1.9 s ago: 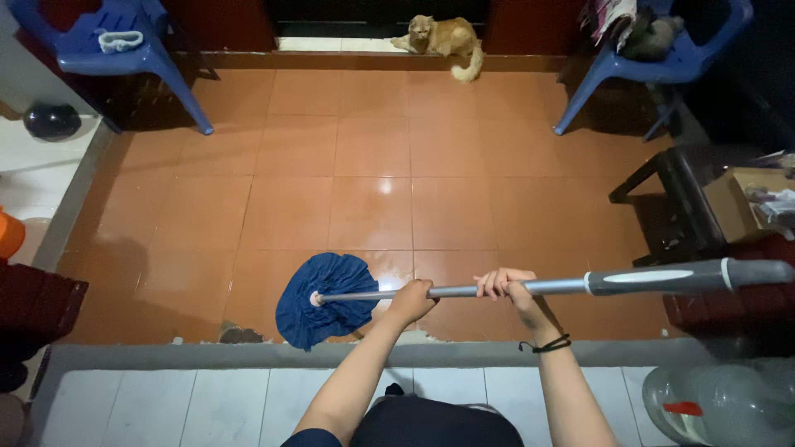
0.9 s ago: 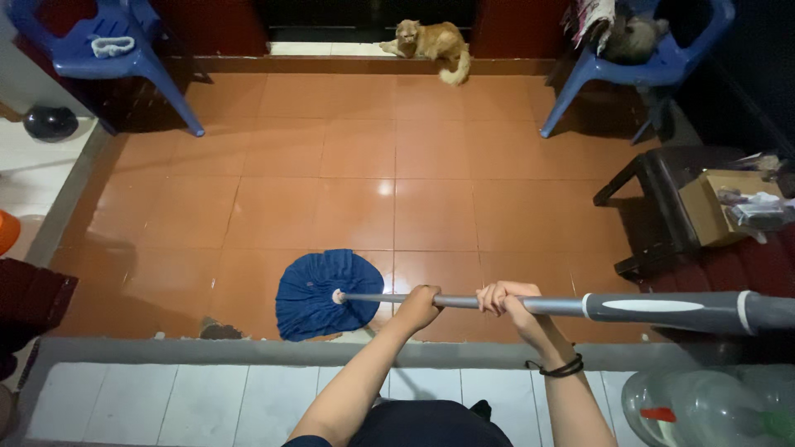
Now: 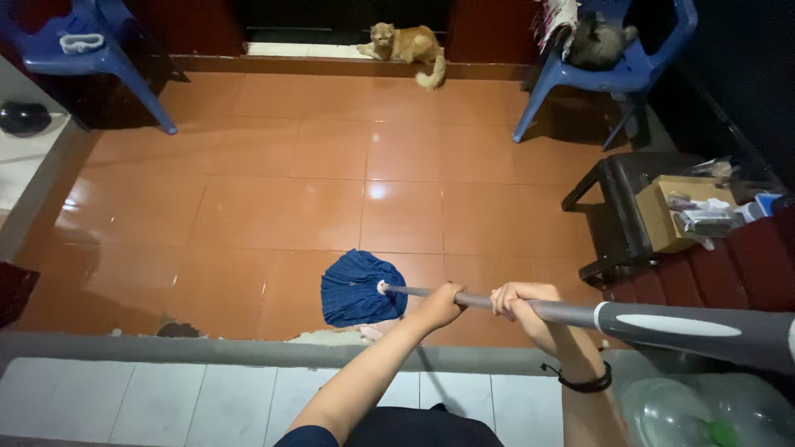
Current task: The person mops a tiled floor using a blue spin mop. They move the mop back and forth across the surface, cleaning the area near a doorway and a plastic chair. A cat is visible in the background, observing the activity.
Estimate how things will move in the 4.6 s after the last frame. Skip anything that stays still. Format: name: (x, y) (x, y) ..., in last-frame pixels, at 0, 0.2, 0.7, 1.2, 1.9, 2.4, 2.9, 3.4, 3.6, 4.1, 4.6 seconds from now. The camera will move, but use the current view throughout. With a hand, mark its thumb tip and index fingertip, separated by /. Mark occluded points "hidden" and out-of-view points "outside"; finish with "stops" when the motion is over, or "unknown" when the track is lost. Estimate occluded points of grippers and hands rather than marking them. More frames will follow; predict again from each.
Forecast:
blue spin mop with gray handle: (470, 299) (490, 303) (486, 301) (465, 300) (411, 281) (363, 278) (338, 282) (364, 292) (383, 295) (439, 306) (507, 307)
left hand: (467, 303)/(462, 301) (486, 306)/(480, 306) (485, 303)/(479, 301) (462, 304)/(456, 302) (413, 287)/(409, 286) (364, 286)/(361, 282) (337, 288)/(334, 288) (364, 296)/(360, 295) (381, 299)/(377, 299) (432, 308)/(431, 305) (499, 309)/(493, 307)
right hand: (513, 303)/(517, 317) (532, 308)/(533, 322) (521, 304)/(529, 317) (498, 305)/(503, 316) (449, 274)/(452, 286) (394, 269)/(397, 280) (366, 274)/(368, 284) (394, 283)/(394, 296) (417, 289)/(418, 300) (477, 307)/(480, 322) (551, 308)/(548, 322)

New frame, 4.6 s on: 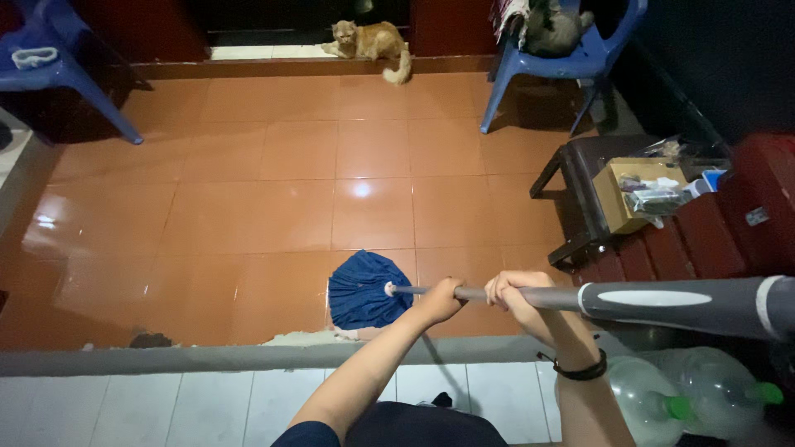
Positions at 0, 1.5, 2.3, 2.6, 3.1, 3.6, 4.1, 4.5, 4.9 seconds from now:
blue spin mop with gray handle: (470, 293) (482, 295) (387, 286) (349, 291) (338, 295) (388, 295) (469, 297) (533, 302) (592, 313)
left hand: (467, 297)/(461, 295) (477, 301)/(470, 298) (387, 291)/(384, 289) (348, 295)/(345, 294) (339, 299)/(337, 300) (386, 298)/(382, 297) (458, 299)/(454, 299) (514, 304)/(510, 302) (569, 316)/(561, 313)
right hand: (503, 290)/(501, 304) (531, 294)/(535, 305) (421, 274)/(427, 287) (377, 282)/(379, 295) (363, 288)/(365, 300) (420, 290)/(422, 305) (518, 297)/(522, 308) (596, 310)/(596, 323) (662, 324)/(659, 338)

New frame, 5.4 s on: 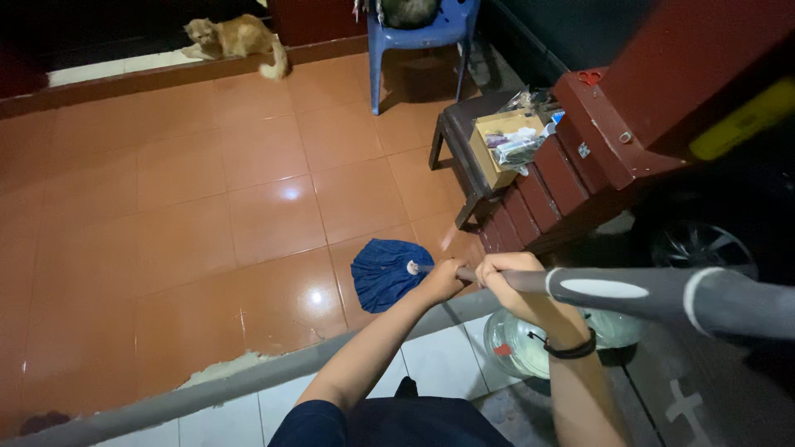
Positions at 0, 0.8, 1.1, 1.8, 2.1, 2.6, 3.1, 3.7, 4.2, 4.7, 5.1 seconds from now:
blue spin mop with gray handle: (468, 273) (365, 280) (345, 306) (273, 365) (252, 400) (264, 424) (309, 426) (368, 376) (404, 390) (427, 394) (435, 403)
left hand: (470, 282)/(465, 276) (347, 358)/(348, 270) (311, 334)/(299, 329) (156, 436)/(156, 436) outside outside outside (384, 381)/(380, 407) (416, 414)/(408, 428) (446, 361)/(440, 378) (470, 372)/(457, 385)
right hand: (487, 274)/(488, 286) (358, 299)/(366, 273) (360, 302)/(363, 297) (315, 342)/(318, 336) (302, 373)/(306, 367) (311, 393)/(317, 391) (341, 397)/(349, 392) (380, 382)/(383, 379) (408, 389)/(407, 368) (414, 395)/(413, 366) (416, 399)/(425, 382)

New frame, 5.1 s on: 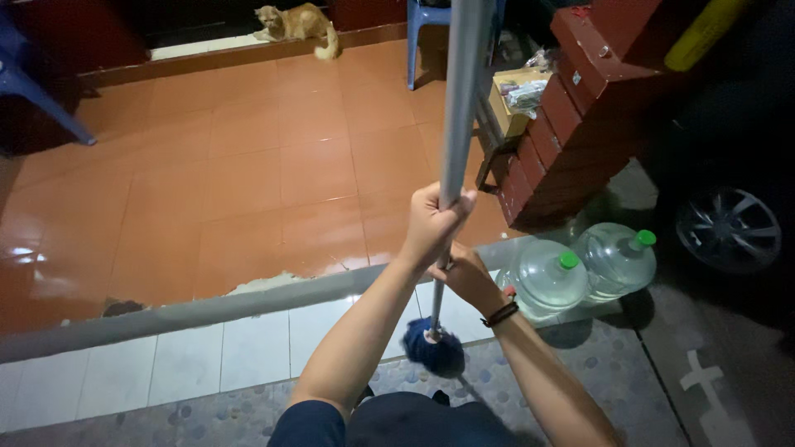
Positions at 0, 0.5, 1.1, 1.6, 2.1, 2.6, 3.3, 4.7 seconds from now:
blue spin mop with gray handle: (445, 252) (442, 257) (426, 277) (390, 305) (400, 316) (411, 323) (371, 340) (261, 367)
left hand: (473, 196)/(462, 210) (469, 211)/(462, 216) (445, 263)/(428, 262) (376, 302)/(365, 305) (363, 329)/(355, 333) (380, 337)/(377, 331) (320, 355)/(318, 366) (163, 396)/(174, 401)
right hand: (430, 269)/(440, 258) (427, 268)/(433, 265) (425, 298)/(431, 299) (402, 316)/(407, 313) (414, 324)/(418, 318) (426, 327)/(429, 323) (400, 336)/(402, 334) (304, 361)/(306, 356)

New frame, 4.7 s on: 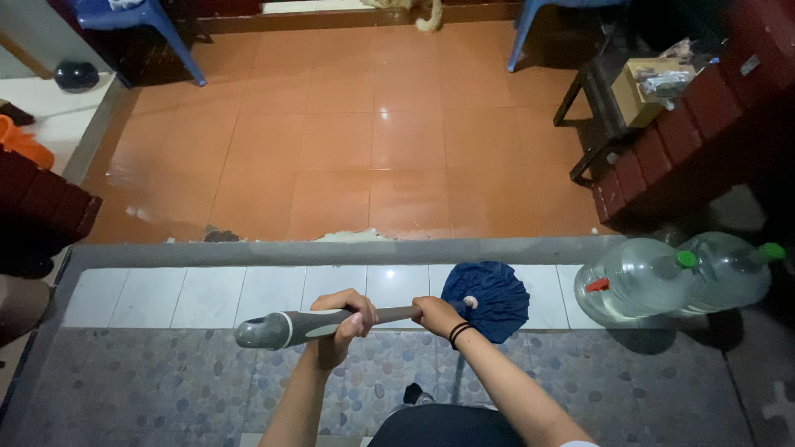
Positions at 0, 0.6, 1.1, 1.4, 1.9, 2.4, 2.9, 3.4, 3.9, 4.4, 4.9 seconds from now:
blue spin mop with gray handle: (400, 313) (441, 314) (492, 324) (500, 327) (459, 320) (399, 324) (356, 334) (359, 329) (394, 311) (444, 293) (494, 287)
left hand: (361, 315)/(363, 323) (401, 314)/(402, 324) (476, 338)/(471, 343) (488, 345)/(483, 347) (444, 335)/(441, 339) (377, 339)/(374, 351) (331, 362)/(324, 368) (341, 354)/(333, 362) (384, 322)/(379, 331) (437, 283)/(435, 299) (485, 280)/(483, 293)
right hand: (415, 318)/(416, 314) (455, 317)/(457, 316) (501, 323)/(501, 320) (505, 323)/(506, 320) (466, 317)/(468, 316) (410, 321)/(413, 319) (368, 332)/(370, 327) (368, 329)/(367, 322) (404, 312)/(399, 309) (456, 298)/(450, 297) (501, 293)/(499, 294)

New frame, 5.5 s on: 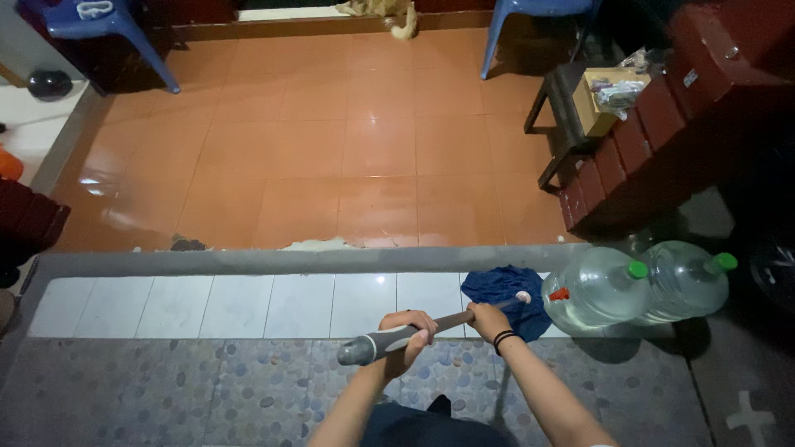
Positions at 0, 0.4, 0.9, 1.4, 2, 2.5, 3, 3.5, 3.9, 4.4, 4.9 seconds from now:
blue spin mop with gray handle: (453, 320) (447, 329) (401, 329) (347, 333) (298, 341) (287, 340) (325, 322) (377, 310) (423, 312) (441, 323) (408, 318)
left hand: (426, 332)/(426, 340) (427, 353)/(420, 356) (365, 355)/(359, 362) (293, 366)/(288, 370) (241, 379)/(236, 386) (235, 369)/(229, 380) (267, 339)/(267, 348) (324, 318)/(326, 329) (380, 328)/(379, 336) (410, 349)/(404, 351) (375, 343)/(367, 349)
right hand: (467, 319)/(469, 315) (460, 323)/(461, 319) (419, 324)/(423, 322) (372, 327)/(375, 322) (323, 334)/(326, 328) (316, 334)/(319, 331) (358, 326)/(359, 322) (401, 312)/(405, 311) (443, 312)/(444, 308) (459, 317)/(458, 310) (427, 313)/(430, 311)

